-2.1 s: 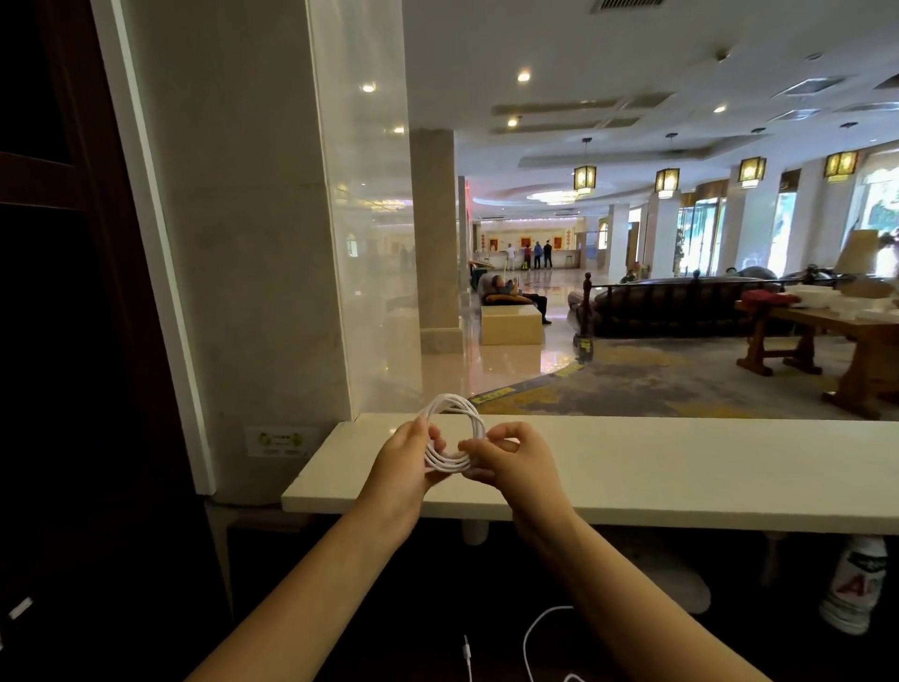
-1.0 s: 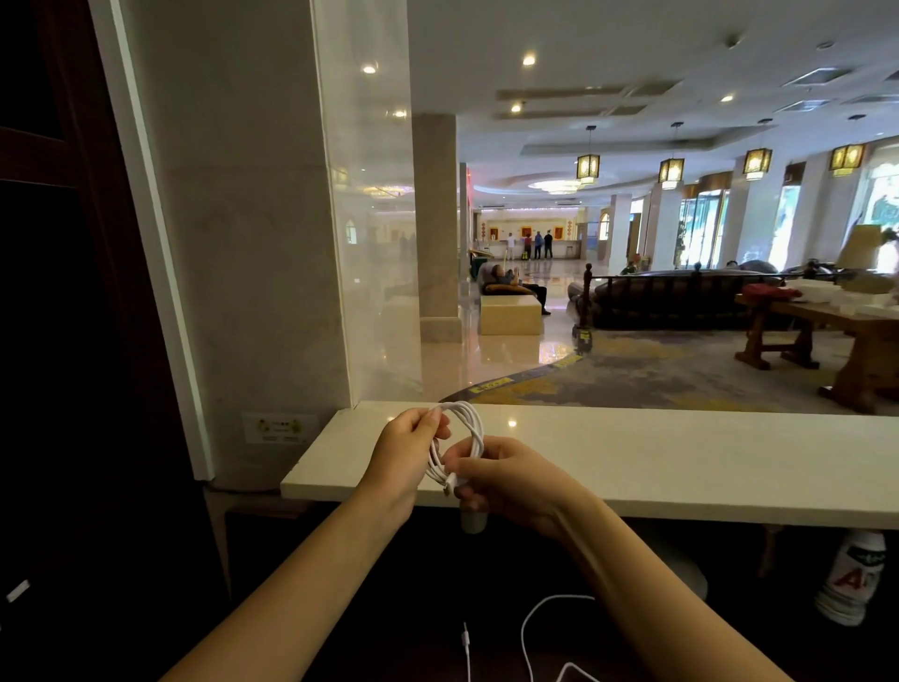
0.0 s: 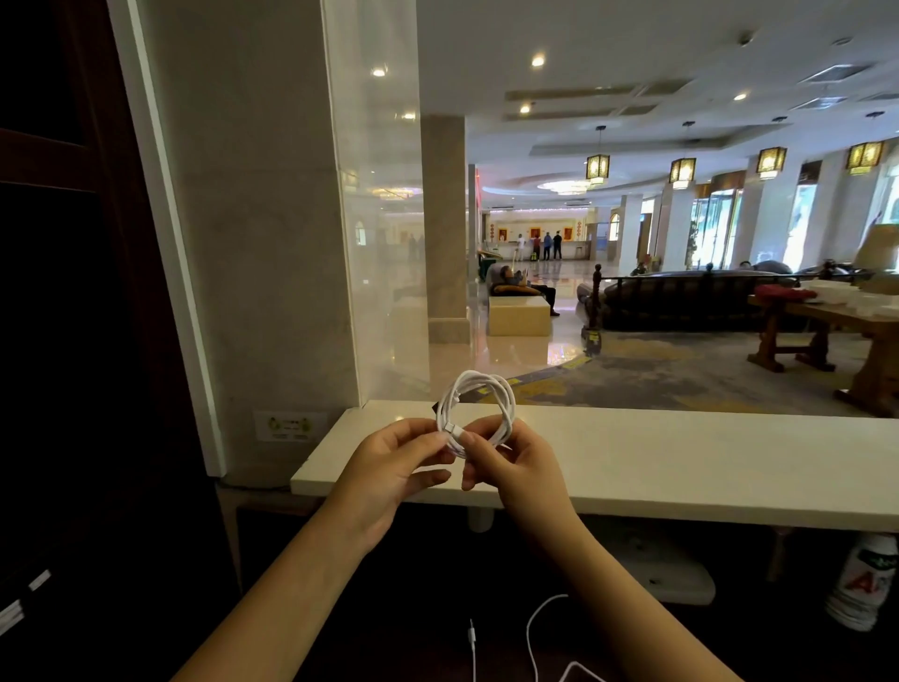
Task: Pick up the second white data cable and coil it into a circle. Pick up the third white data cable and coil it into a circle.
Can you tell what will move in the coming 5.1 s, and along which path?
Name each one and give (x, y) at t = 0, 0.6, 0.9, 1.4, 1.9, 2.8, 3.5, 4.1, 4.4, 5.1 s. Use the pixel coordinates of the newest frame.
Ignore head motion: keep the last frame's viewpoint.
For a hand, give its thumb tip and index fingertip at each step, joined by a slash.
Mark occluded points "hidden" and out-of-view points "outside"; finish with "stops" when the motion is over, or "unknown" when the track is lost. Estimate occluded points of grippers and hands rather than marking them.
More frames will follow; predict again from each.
white data cable: (475, 412) (475, 426) (466, 433) (456, 443) (460, 450) (459, 478) (458, 472) (439, 530) (444, 648) outside
left hand: (442, 426)/(454, 423) (436, 429)/(452, 420) (431, 433)/(445, 423) (424, 441)/(436, 427) (422, 454)/(439, 435) (433, 468)/(433, 468) (418, 454)/(431, 450) (419, 495)/(441, 492) (426, 625)/(438, 624) outside
right hand: (461, 435)/(456, 438) (451, 446)/(458, 451) (442, 449)/(450, 458) (429, 455)/(442, 455) (433, 461)/(432, 469) (436, 420)/(430, 427) (476, 428)/(450, 433) (458, 504)/(444, 511) (459, 629)/(452, 639) outside/(477, 679)

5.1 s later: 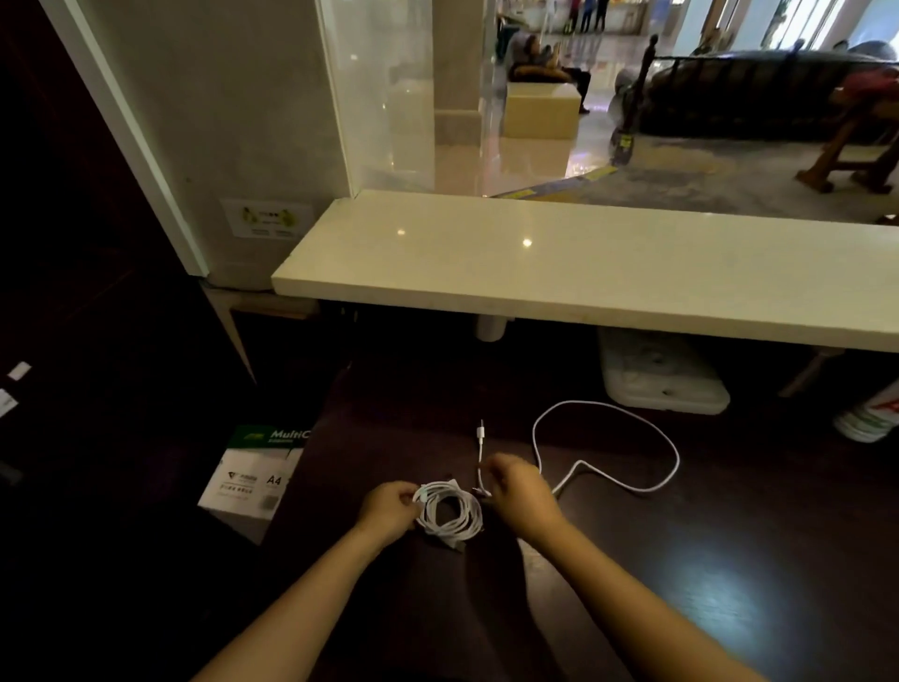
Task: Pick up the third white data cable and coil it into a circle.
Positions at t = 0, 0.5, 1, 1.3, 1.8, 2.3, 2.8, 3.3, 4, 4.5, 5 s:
white data cable: (590, 447) (561, 436) (804, 153) (715, 56) outside outside (678, 18) (597, 37) (563, 148) (534, 153) (518, 203)
left hand: (418, 507)/(426, 497) (523, 422)/(527, 392) outside unknown
right hand: (493, 475)/(485, 470) (535, 385)/(530, 389) outside outside/(649, 58) outside (622, 8)/(616, 49) outside outside/(629, 1) outside (577, 86)/(571, 108) (582, 106)/(573, 125)

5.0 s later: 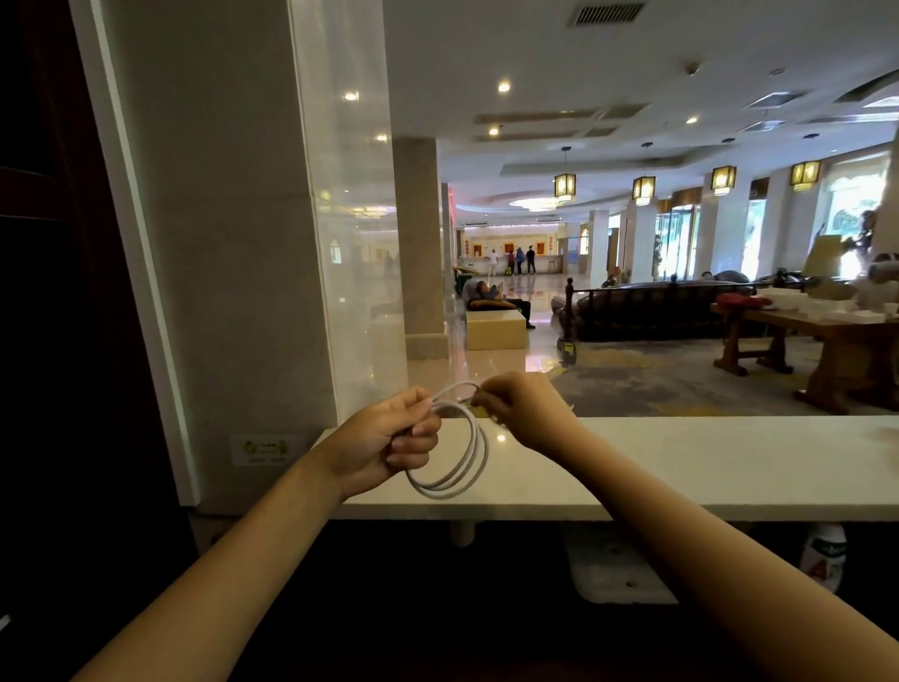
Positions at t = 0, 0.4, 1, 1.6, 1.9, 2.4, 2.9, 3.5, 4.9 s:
white data cable: (448, 444) (434, 433) (434, 420) (440, 420) (441, 414) (441, 427) (450, 430) (460, 427) (458, 449)
left hand: (432, 401)/(433, 410) (419, 389)/(426, 407) (422, 380)/(433, 384) (413, 379)/(439, 376) (407, 385)/(430, 381) (409, 394)/(420, 380) (426, 395)/(447, 407) (430, 424)/(419, 380) (436, 415)/(463, 446)
right hand: (474, 394)/(474, 399) (446, 402)/(434, 416) (451, 413)/(451, 416) (450, 451)/(439, 472) (453, 429)/(436, 427) (442, 442)/(435, 425) (438, 431)/(433, 414) (482, 399)/(473, 415) (460, 421)/(442, 404)

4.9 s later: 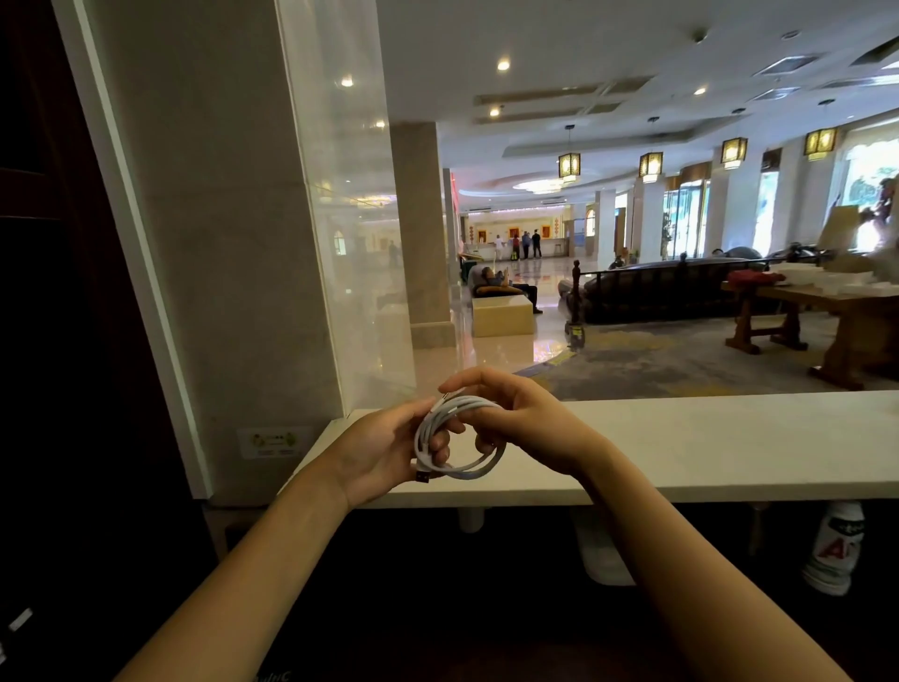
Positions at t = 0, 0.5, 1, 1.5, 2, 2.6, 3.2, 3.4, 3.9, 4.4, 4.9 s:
white data cable: (459, 436) (467, 438) (462, 449) (465, 449) (470, 457) (467, 474) (450, 603) (442, 666) outside outside outside
left hand: (436, 403)/(464, 433) (440, 409)/(451, 415) (434, 406)/(459, 422) (444, 413)/(466, 412) (441, 420)/(453, 402) (450, 436)/(466, 431) (426, 600)/(442, 585) (421, 676)/(435, 656) outside outside outside
right hand: (460, 408)/(441, 391) (463, 407)/(451, 395) (459, 415)/(452, 408) (461, 408)/(454, 404) (461, 414)/(456, 422) (455, 409)/(451, 430) (468, 584)/(460, 592) (465, 657)/(466, 673) outside outside outside

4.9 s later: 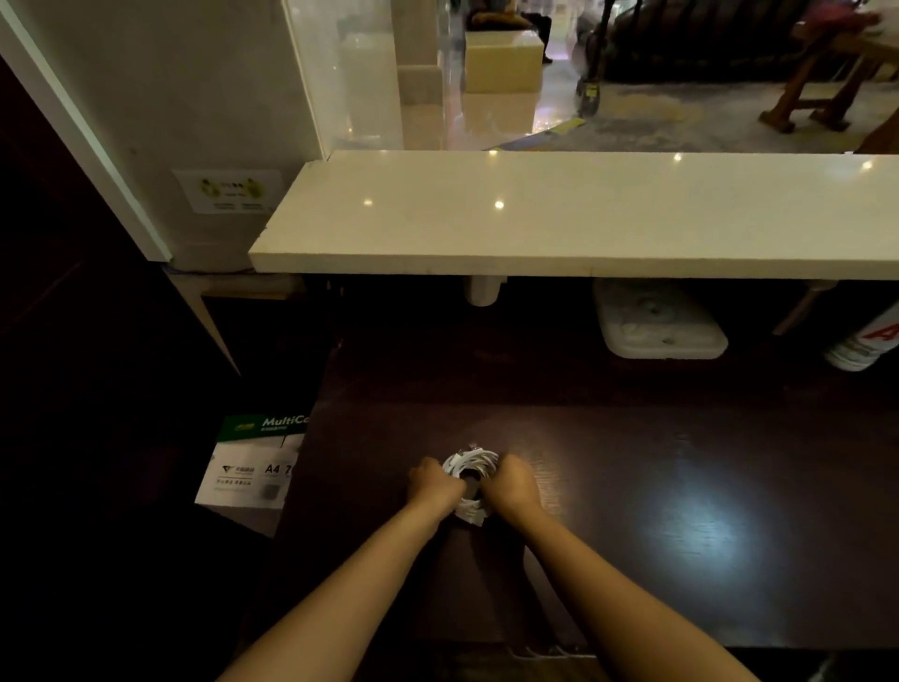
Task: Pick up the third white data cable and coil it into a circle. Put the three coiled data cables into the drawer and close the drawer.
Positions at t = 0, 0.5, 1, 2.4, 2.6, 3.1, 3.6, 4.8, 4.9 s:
white data cable: (471, 482) (549, 460) (623, 573) (599, 655) outside outside outside hidden hidden
white data cable: (471, 475) (543, 440) (592, 523) (573, 568) (606, 644) outside outside (572, 681) (572, 681)
white data cable: (471, 492) (548, 466) (624, 579) (600, 661) outside outside outside hidden hidden
dark wooden drawer: hidden hidden (609, 678) outside outside outside outside outside outside
left hand: (462, 486)/(441, 474) (528, 465)/(541, 453) (588, 520)/(607, 513) (564, 579)/(573, 561) (609, 655)/(623, 631) outside outside outside outside
right hand: (487, 474)/(487, 473) (554, 445)/(558, 432) (623, 535)/(620, 531) outside outside outside outside outside outside

